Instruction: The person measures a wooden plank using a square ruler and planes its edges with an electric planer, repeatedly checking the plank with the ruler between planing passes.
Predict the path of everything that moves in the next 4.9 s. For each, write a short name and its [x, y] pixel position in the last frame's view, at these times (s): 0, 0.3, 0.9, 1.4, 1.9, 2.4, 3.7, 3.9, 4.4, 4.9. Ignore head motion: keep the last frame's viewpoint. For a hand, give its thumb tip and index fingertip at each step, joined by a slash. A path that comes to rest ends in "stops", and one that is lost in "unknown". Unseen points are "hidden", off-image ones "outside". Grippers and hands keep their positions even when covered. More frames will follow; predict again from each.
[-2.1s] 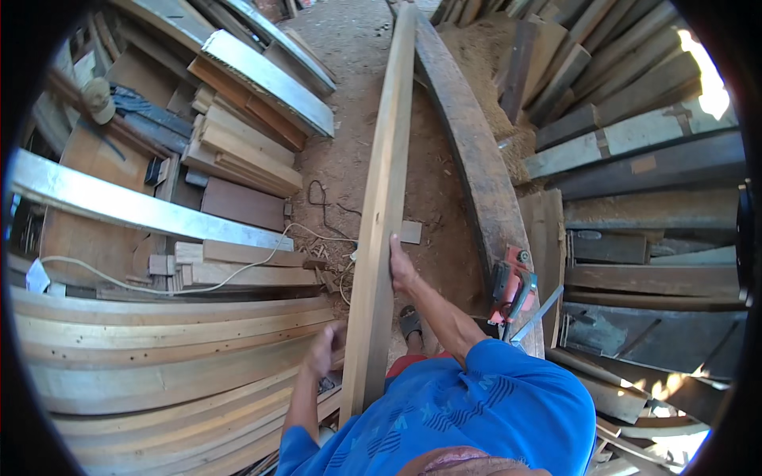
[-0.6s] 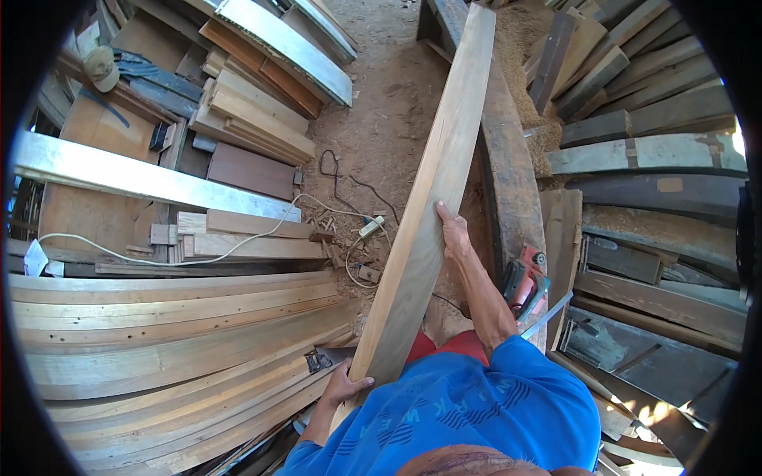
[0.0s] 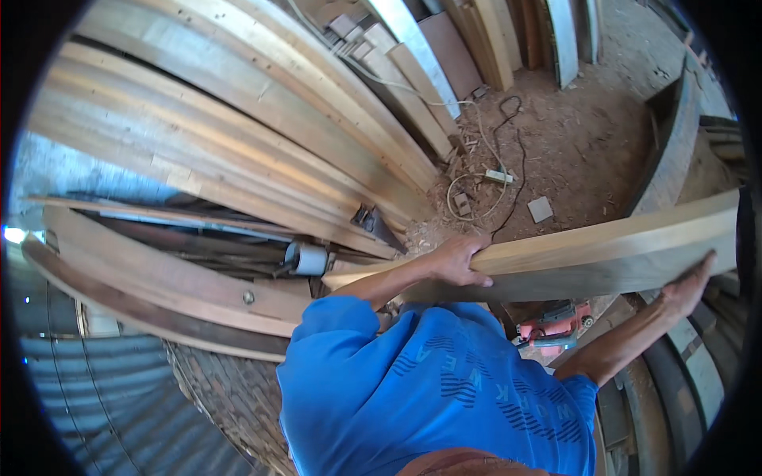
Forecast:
long light wooden plank: [571, 262] [584, 271] [662, 262] hidden hidden hidden [489, 425] [508, 357] [539, 247] [570, 251]
left hand: [487, 284]/[486, 252] [502, 285]/[497, 258] [563, 236]/[573, 207] unknown
right hand: [714, 256]/[704, 244] [730, 299]/[725, 284] unknown

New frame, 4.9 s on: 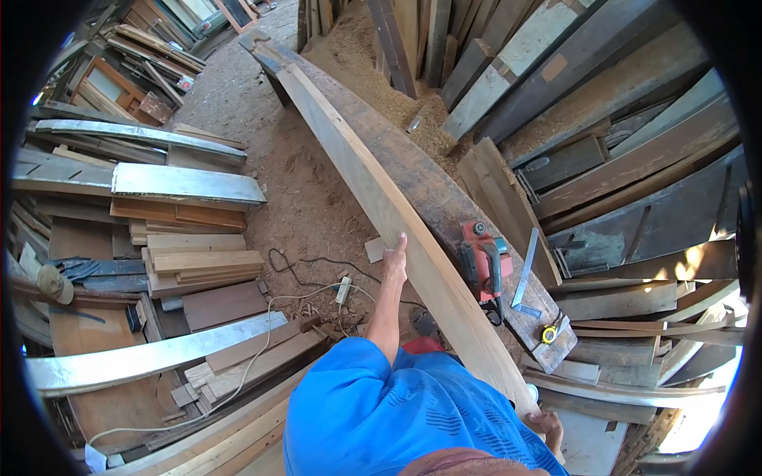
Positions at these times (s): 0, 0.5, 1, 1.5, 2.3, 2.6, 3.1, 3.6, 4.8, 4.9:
long light wooden plank: [411, 244] [403, 224] [388, 204] [383, 234] [399, 262] [403, 278] [381, 245] [380, 221] [374, 249] [370, 248]
metal square ruler: [525, 274] [525, 274] [525, 274] [525, 274] [525, 274] [525, 274] [518, 268] [540, 267] [346, 206] [314, 214]
left hand: [404, 233]/[401, 237] [404, 233]/[404, 235] [442, 286]/[443, 287] [410, 274]/[408, 279] [427, 333]/[443, 329] [424, 344]/[459, 343] [444, 351]/[459, 350] [392, 289]/[437, 290] [336, 246]/[325, 239] [303, 255]/[297, 252]
right hand: [530, 417]/[535, 416] [503, 355]/[504, 358] [464, 285]/[467, 294] [452, 338]/[466, 341] [463, 360]/[472, 350] [502, 300]/[502, 304] [523, 311]/[521, 295] [535, 277]/[542, 276] [473, 398]/[661, 209] [471, 390]/[669, 218]

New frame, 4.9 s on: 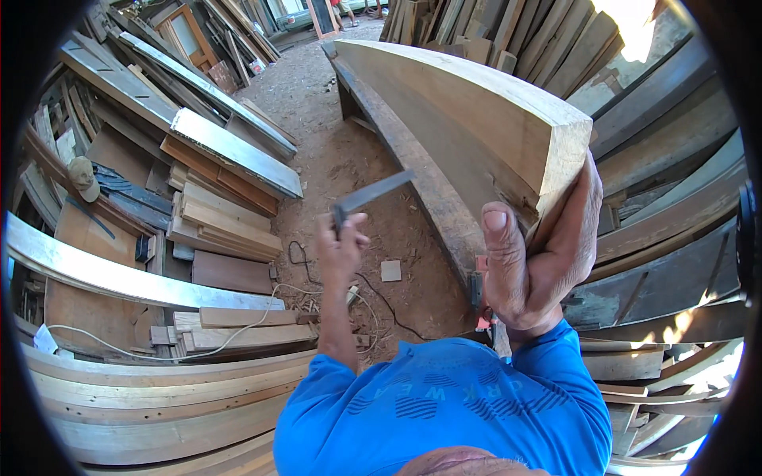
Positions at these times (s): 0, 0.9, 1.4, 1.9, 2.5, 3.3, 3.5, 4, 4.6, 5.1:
long light wooden plank: [458, 119] [404, 151] [405, 157] [401, 133] [401, 143] [426, 125] [415, 133] [417, 170] [421, 168] [421, 177]
metal square ruler: [367, 194] [428, 82] [430, 97] [462, 134] [464, 144] [275, 225] [337, 208] [358, 231] [358, 215] [171, 186]
left hand: [350, 219]/[345, 216] [366, 127]/[366, 125] [375, 134]/[375, 131] [394, 189]/[387, 184] [397, 195]/[395, 190] [284, 231]/[291, 238] [349, 229]/[353, 241] [388, 266]/[388, 260] [391, 246]/[384, 241] [192, 271]/[188, 234]
right hand: [487, 215]/[572, 135] [434, 299]/[495, 224] [428, 307]/[469, 240] [434, 297]/[488, 225] [424, 296]/[479, 236] [466, 219]/[534, 130] [455, 225]/[528, 137] [381, 294]/[490, 176] [380, 277]/[494, 165] [412, 270]/[479, 184]

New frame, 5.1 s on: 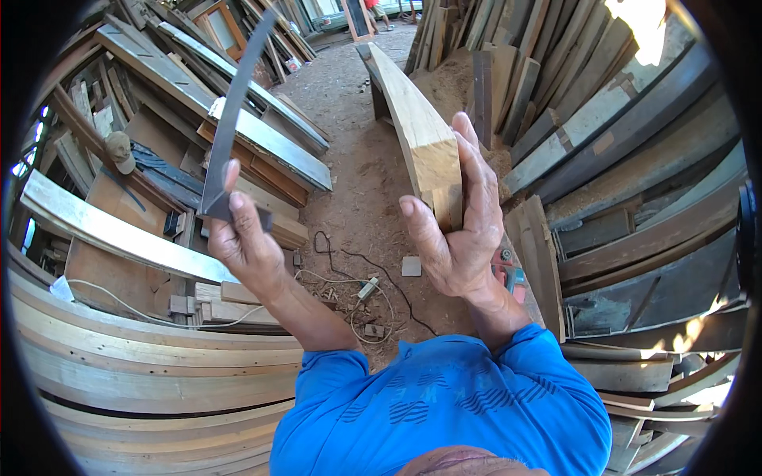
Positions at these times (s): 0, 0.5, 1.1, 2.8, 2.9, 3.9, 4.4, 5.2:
long light wooden plank: [417, 125] [403, 102] [445, 160] [472, 239] [473, 239] [484, 237] [477, 238] [476, 235]
metal square ruler: [229, 125] [464, 114] [361, 111] hidden hidden hidden hidden hidden
red electric planer: [510, 274] [510, 274] hidden [547, 302] [551, 304] [551, 297] [528, 317] [520, 293]
left hand: [232, 193]/[233, 167] [404, 161]/[401, 158] [314, 183]/[310, 176] [490, 280]/[463, 260] [490, 280]/[462, 259] [516, 317]/[492, 296] [489, 312]/[490, 319] [491, 322]/[489, 314]
right hand: [409, 201]/[462, 132] [415, 215]/[465, 149] [459, 236]/[497, 182] [550, 306]/[546, 312] [555, 306]/[549, 315] [564, 302]/[554, 310] [536, 332]/[530, 333] [524, 307]/[520, 309]

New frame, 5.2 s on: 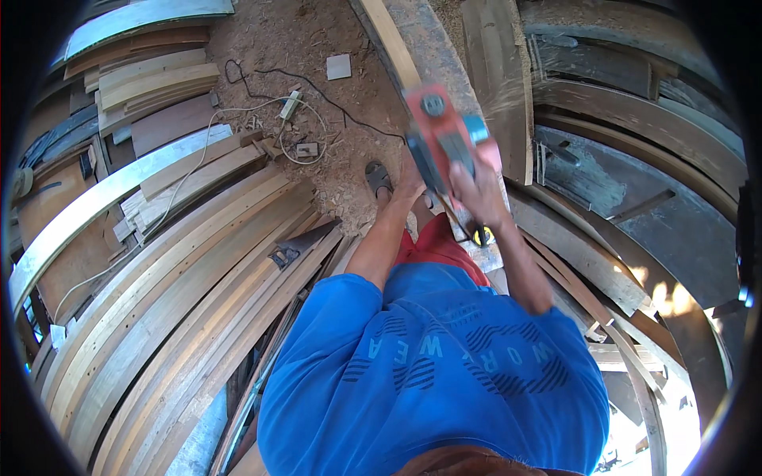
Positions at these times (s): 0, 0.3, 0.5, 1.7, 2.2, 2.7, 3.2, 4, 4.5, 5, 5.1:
long light wooden plank: [388, 36] [399, 37] [377, 11] [394, 31] [396, 42] [396, 42] [396, 42] [396, 42] [386, 14] outside outside
metal square ruler: hidden hidden hidden hidden [366, 125] [499, 100] [497, 110] [495, 107] [500, 84] [323, 108] [328, 104]
red electric planer: [449, 140] [458, 158] [429, 85] [480, 155] stops
left hand: [426, 152]/[425, 140] [437, 153]/[436, 139] [422, 156]/[416, 135] [435, 156]/[422, 130] [395, 152]/[386, 139] [439, 159]/[421, 139] [436, 152]/[422, 131] [435, 155]/[422, 133] [451, 157]/[436, 122] [359, 119]/[361, 107] [366, 120]/[370, 111]
right hand: [452, 165]/[451, 160] [459, 184]/[460, 174] [445, 83]/[440, 90] [475, 163]/[477, 172] [460, 177]/[466, 165] [559, 121]/[550, 127] [552, 108]/[546, 114] [545, 101]/[541, 109] [523, 118]/[515, 118] [432, 150]/[449, 133] [439, 148]/[454, 135]

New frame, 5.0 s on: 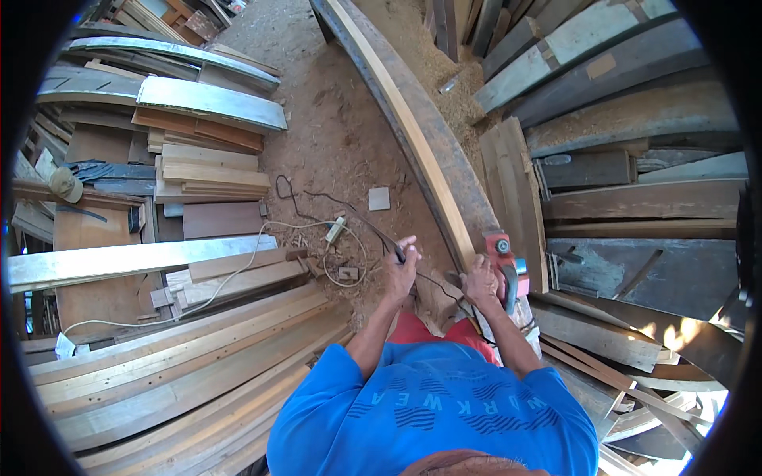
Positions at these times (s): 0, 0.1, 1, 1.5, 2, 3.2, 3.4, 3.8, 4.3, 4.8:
long light wooden plank: [408, 125] [403, 116] [337, 50] [300, 55] [265, 93] [413, 126] [414, 129] [406, 130] [407, 144] [407, 144]
metal square ruler: [383, 238] [384, 235] [348, 190] [219, 157] [193, 131] [311, 160] [316, 165] [327, 165] [320, 171] [373, 261]
red electric planer: [504, 269] [504, 269] [504, 269] [504, 269] [504, 269] [504, 269] [504, 269] [504, 269] [503, 273] [503, 293]
left hand: [412, 249]/[412, 239] [415, 250]/[417, 243] [373, 222]/[393, 200] [219, 205]/[217, 194] [197, 196]/[192, 187] [290, 205]/[287, 196] [296, 208]/[292, 199] [306, 209]/[303, 199] [304, 212]/[301, 206] [398, 294]/[400, 267]
right hand: [465, 273]/[479, 258] [471, 271]/[482, 259] [325, 262]/[380, 159] [247, 280]/[221, 187] [221, 292]/[150, 245] [475, 277]/[488, 265] [474, 277]/[487, 267] [467, 282]/[479, 276] [507, 280]/[521, 274] [511, 285]/[515, 277]

